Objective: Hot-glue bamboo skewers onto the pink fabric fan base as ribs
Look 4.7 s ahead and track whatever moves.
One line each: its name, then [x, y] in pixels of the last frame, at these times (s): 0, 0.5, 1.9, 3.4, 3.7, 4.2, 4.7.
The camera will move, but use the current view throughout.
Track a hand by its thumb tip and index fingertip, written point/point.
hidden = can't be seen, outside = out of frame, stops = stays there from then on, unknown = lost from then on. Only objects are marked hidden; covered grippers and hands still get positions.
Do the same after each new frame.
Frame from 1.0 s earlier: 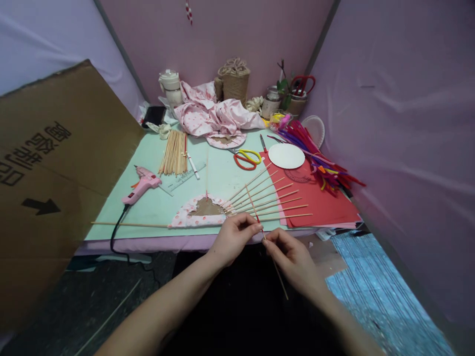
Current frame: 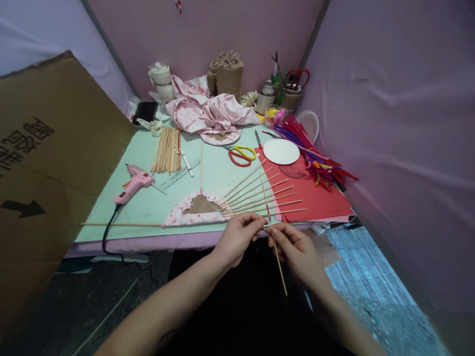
bamboo skewer with red marks: [271, 229] [327, 228] [278, 211] [270, 213] [267, 215] [273, 219] [276, 222]
left hand: [271, 217]/[269, 225] [329, 252]/[326, 252] [280, 216]/[277, 222] [279, 215]/[270, 223] [277, 212]/[270, 222] [284, 219]/[272, 223] [286, 227]/[277, 230]
right hand: [274, 229]/[270, 236] [324, 233]/[320, 233] [279, 210]/[278, 214] [269, 210]/[273, 217] [279, 210]/[282, 219] [297, 236]/[295, 231] [278, 217]/[277, 219]

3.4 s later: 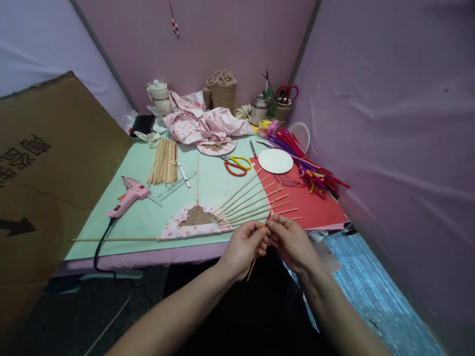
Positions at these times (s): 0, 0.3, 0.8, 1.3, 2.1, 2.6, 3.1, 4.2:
bamboo skewer with red marks: [266, 223] [264, 226] [269, 230] [272, 233] [250, 218] [267, 198] [199, 248] [242, 184]
pink hot glue gun: [131, 195] [131, 195] [131, 195] [131, 195] [131, 195] [126, 195] [108, 182] [170, 199]
left hand: [275, 225]/[267, 234] [272, 223]/[267, 233] [280, 230]/[269, 234] [283, 238]/[274, 240] [258, 222]/[255, 227] [144, 196]/[133, 185] [114, 195]/[105, 188] [177, 206]/[161, 231]
right hand: [265, 221]/[269, 228] [275, 220]/[278, 230] [295, 247]/[293, 241] [274, 227]/[274, 229] [257, 229]/[254, 212] [268, 206]/[269, 204] [204, 243]/[204, 245] [241, 182]/[240, 188]

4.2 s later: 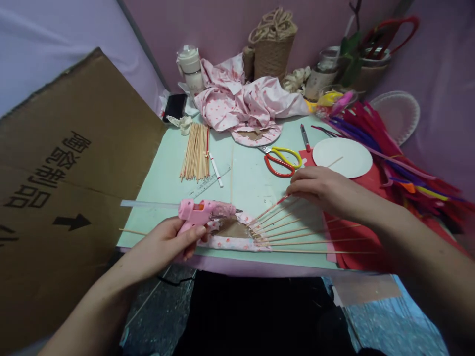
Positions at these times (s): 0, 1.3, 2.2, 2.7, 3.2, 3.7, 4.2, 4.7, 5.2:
bamboo skewer with red marks: [290, 193] [277, 192] [278, 191] [278, 191] [279, 191] [282, 188] [288, 183] stops
pink hot glue gun: [202, 214] [215, 209] [218, 205] [220, 204] [221, 204] [224, 202] [227, 199] [230, 198] [227, 194]
left hand: [210, 227]/[192, 252] [226, 218]/[203, 235] [231, 214]/[205, 231] [232, 213]/[205, 230] [233, 213]/[205, 231] [236, 213]/[212, 227] [238, 209]/[213, 221] [240, 207]/[217, 220] [237, 202]/[216, 222]
right hand: [291, 191]/[286, 196] [278, 187]/[273, 197] [280, 186]/[276, 197] [280, 188]/[276, 198] [282, 188]/[278, 197] [283, 184]/[278, 194] [288, 180]/[282, 191] stops

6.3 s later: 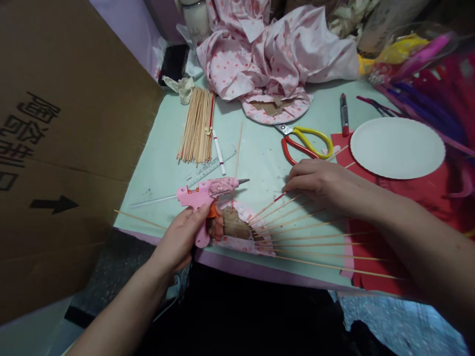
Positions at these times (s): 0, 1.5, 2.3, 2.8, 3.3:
right hand: [293, 185]/[287, 196] [271, 211]/[262, 208] [274, 212]/[263, 209] [271, 212]/[265, 209] [274, 212]/[261, 207]

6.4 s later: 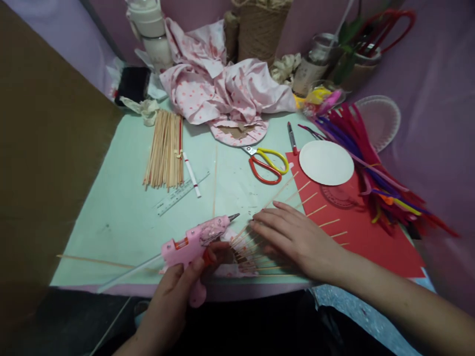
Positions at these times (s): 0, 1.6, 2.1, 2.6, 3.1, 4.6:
pink hot glue gun: [193, 246] [193, 246] [191, 246] [188, 249] [175, 259] [168, 267]
left hand: [202, 253]/[194, 289] [205, 250]/[204, 274] [211, 253]/[198, 282] [204, 254]/[194, 288] [193, 268]/[206, 267] [167, 283]/[200, 278]
right hand: [263, 244]/[249, 227] [248, 235]/[245, 236] [246, 237]/[246, 238] [252, 234]/[238, 236] [253, 216]/[240, 220] [161, 172]/[173, 173]

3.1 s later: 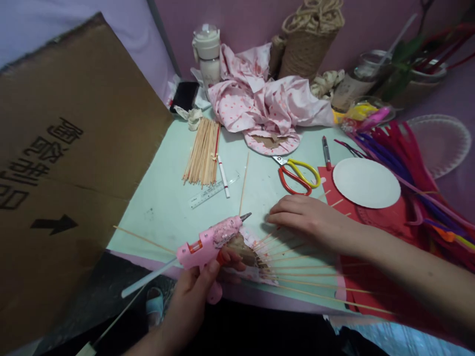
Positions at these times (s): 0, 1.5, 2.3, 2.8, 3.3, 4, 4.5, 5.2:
pink hot glue gun: [208, 246] [201, 252] [201, 254] [177, 241] [207, 224] [204, 231] [211, 226] [232, 227]
plain bamboo skewer: hidden hidden hidden [283, 122] [298, 217] [299, 235] [353, 234] [342, 281]
left hand: [223, 257]/[233, 261] [202, 264]/[227, 269] [203, 264]/[225, 268] [188, 245]/[205, 255] [218, 227]/[242, 237] [213, 242]/[234, 253] [225, 245]/[218, 266] [241, 246]/[218, 259]
right hand: [281, 222]/[267, 224] [200, 170]/[208, 172] [197, 171]/[203, 174] [296, 114]/[322, 94] [336, 199]/[340, 196] [312, 250]/[313, 238] [347, 240]/[324, 226] [321, 284]/[295, 267]

